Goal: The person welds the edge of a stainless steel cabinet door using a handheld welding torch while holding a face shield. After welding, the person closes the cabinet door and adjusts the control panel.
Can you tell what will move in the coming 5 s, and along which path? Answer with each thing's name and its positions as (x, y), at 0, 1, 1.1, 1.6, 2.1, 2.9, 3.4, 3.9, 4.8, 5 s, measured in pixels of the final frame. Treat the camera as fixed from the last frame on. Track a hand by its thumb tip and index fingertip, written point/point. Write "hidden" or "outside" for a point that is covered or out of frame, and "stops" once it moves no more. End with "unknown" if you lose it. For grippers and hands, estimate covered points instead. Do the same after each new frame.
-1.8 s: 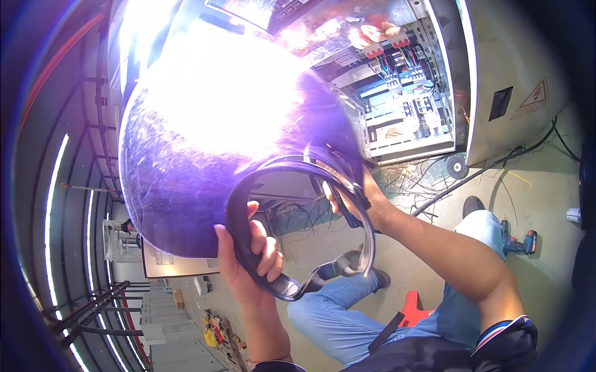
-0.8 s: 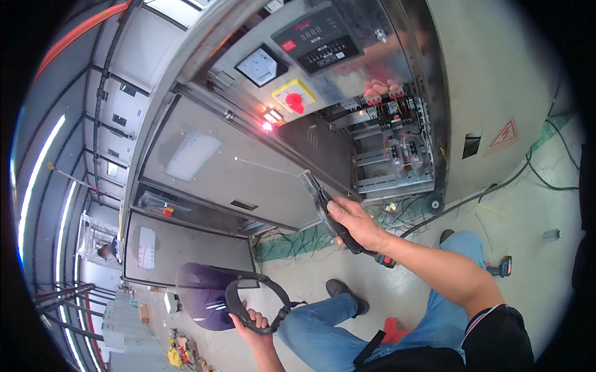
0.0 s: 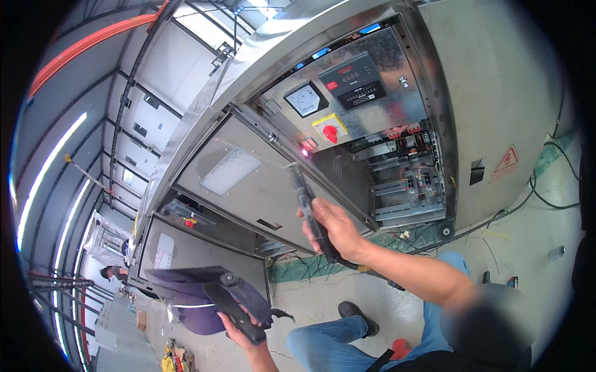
purple tinted face shield: (207, 299) (193, 201) (194, 197) (201, 186) (260, 152) (189, 181) (251, 160) (186, 184) (202, 172) (242, 160)
black welding torch (electrode holder): (310, 212) (322, 164) (321, 163) (316, 164) (317, 184) (317, 164) (321, 160) (319, 159) (315, 162) (313, 163)
left hand: (219, 315)/(231, 298) (192, 239)/(220, 224) (192, 235)/(221, 221) (197, 229)/(228, 216) (227, 198)/(262, 200) (183, 224)/(213, 211) (223, 205)/(256, 206) (179, 216)/(210, 202) (193, 214)/(223, 204) (214, 203)/(247, 202)
right hand: (316, 200)/(299, 216) (326, 149)/(320, 173) (325, 149)/(319, 172) (319, 150)/(314, 173) (317, 158)/(310, 176) (321, 151)/(313, 171) (319, 153)/(309, 168) (326, 151)/(320, 171) (317, 153)/(313, 173) (317, 155)/(308, 167)

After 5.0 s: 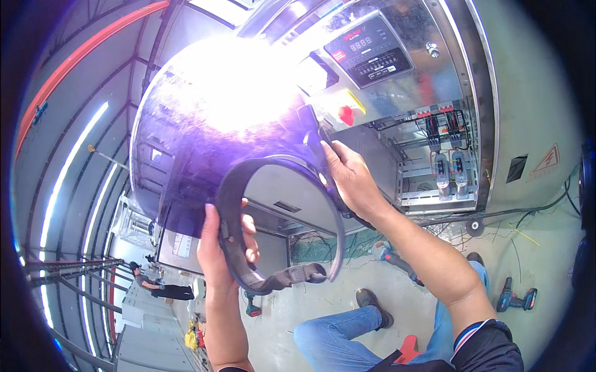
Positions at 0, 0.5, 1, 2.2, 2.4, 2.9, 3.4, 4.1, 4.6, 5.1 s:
purple tinted face shield: (233, 156) (178, 184) (184, 176) (173, 175) (176, 174) (249, 147) (165, 181) (214, 154) (243, 148) (173, 177)
black welding torch (electrode holder): (320, 154) (326, 158) (321, 154) (321, 155) (319, 155) (320, 170) (325, 153) (320, 155) (321, 167) (322, 153)
left hand: (203, 208)/(242, 202) (174, 221)/(206, 203) (179, 218)/(209, 200) (170, 214)/(200, 195) (172, 214)/(204, 196) (216, 195)/(254, 192) (167, 217)/(196, 195) (200, 202)/(237, 191) (214, 198)/(252, 192) (174, 212)/(203, 191)
right hand: (322, 145)/(316, 158) (328, 150)/(326, 168) (321, 145)/(320, 165) (324, 145)/(322, 165) (322, 146)/(321, 167) (324, 149)/(316, 165) (329, 141)/(324, 161) stops

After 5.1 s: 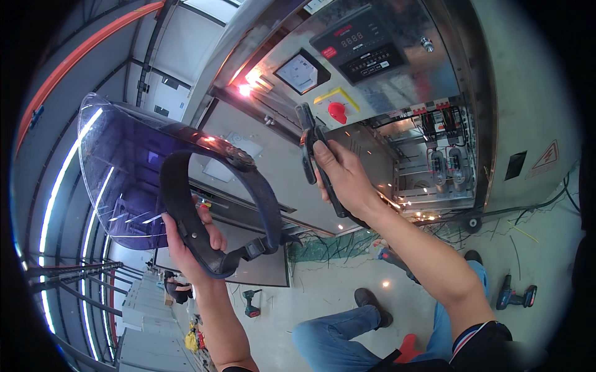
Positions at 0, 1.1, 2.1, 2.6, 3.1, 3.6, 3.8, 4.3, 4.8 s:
purple tinted face shield: (163, 181) (200, 156) (226, 149) (173, 180) (179, 172) (237, 144) (227, 146) (172, 177) (218, 151)
left hand: (165, 217)/(193, 194) (189, 202)/(228, 188) (202, 202)/(238, 196) (173, 212)/(205, 192) (178, 213)/(210, 193) (216, 195)/(253, 191) (205, 198)/(242, 191) (175, 214)/(203, 192) (201, 201)/(235, 192)

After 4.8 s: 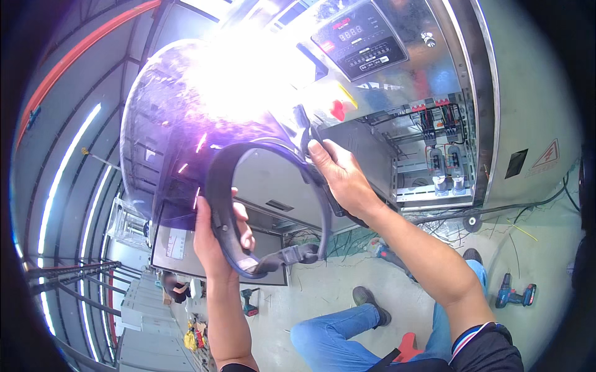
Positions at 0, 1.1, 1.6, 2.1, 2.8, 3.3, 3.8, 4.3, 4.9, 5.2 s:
purple tinted face shield: (214, 149) (177, 167) (236, 140) (171, 172) (243, 138) (166, 178) (197, 157) (199, 156) (183, 168) (226, 145)
black welding torch (electrode holder): (311, 151) (310, 152) (316, 166) (314, 151) (312, 161) (316, 151) (313, 152) (317, 147) (314, 151) (312, 152)
left hand: (196, 200)/(232, 190) (179, 208)/(208, 189) (209, 192)/(246, 187) (173, 210)/(202, 189) (219, 186)/(258, 183) (170, 211)/(198, 190) (192, 202)/(226, 187) (196, 199)/(231, 183) (183, 206)/(214, 188) (208, 196)/(247, 187)

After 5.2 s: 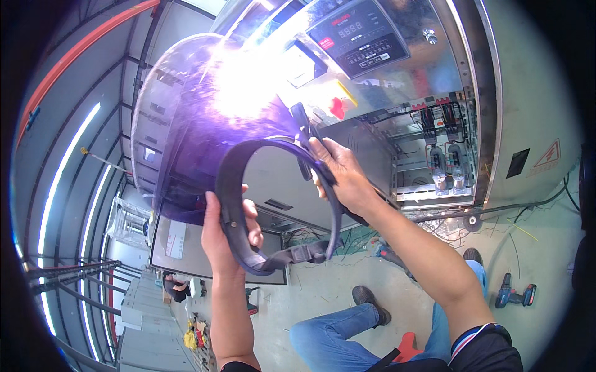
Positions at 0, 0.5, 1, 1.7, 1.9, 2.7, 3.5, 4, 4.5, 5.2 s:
purple tinted face shield: (222, 144) (175, 172) (175, 173) (212, 146) (168, 180) (229, 143) (229, 255) (257, 291) (252, 302) (264, 290)
black welding torch (electrode holder): (310, 151) (318, 145) (312, 150) (313, 146) (316, 146) (312, 151) (367, 186) (351, 225) (418, 250) (421, 273)
left hand: (204, 196)/(244, 186) (180, 209)/(210, 187) (178, 210)/(208, 189) (204, 196)/(242, 184) (174, 211)/(203, 189) (211, 195)/(249, 188) (234, 271)/(260, 261) (262, 303)/(276, 300) (259, 316)/(272, 307) (266, 305)/(280, 302)
right hand: (314, 139)/(307, 159) (322, 136)/(317, 157) (314, 138)/(315, 163) (315, 144)/(315, 158) (319, 136)/(318, 157) (314, 141)/(307, 156) (372, 173)/(359, 190) (346, 229)/(359, 239) (423, 263)/(434, 257) (427, 283)/(434, 269)

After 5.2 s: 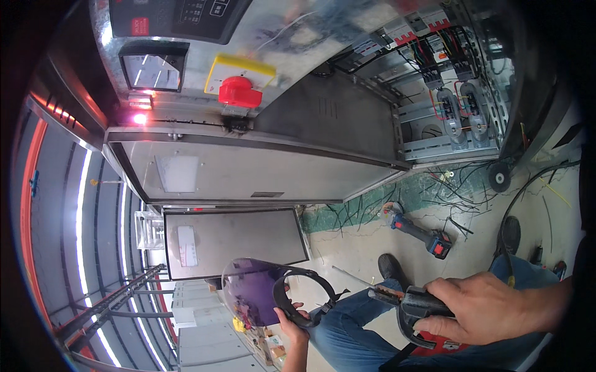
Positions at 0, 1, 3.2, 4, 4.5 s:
purple tinted face shield: (270, 293) (185, 285) (131, 261) (165, 205) (131, 249)
black welding torch (electrode holder): (419, 312) (255, 228) (250, 191) (261, 198) (248, 183)
left hand: (273, 309)/(289, 301) (194, 306)/(207, 285) (146, 285)/(159, 263) (162, 265)/(198, 250) (147, 277)/(164, 254)
right hand: (421, 331)/(440, 300) (241, 228)/(289, 235) (235, 184)/(272, 196) (248, 177)/(261, 186) (240, 180)/(266, 191)

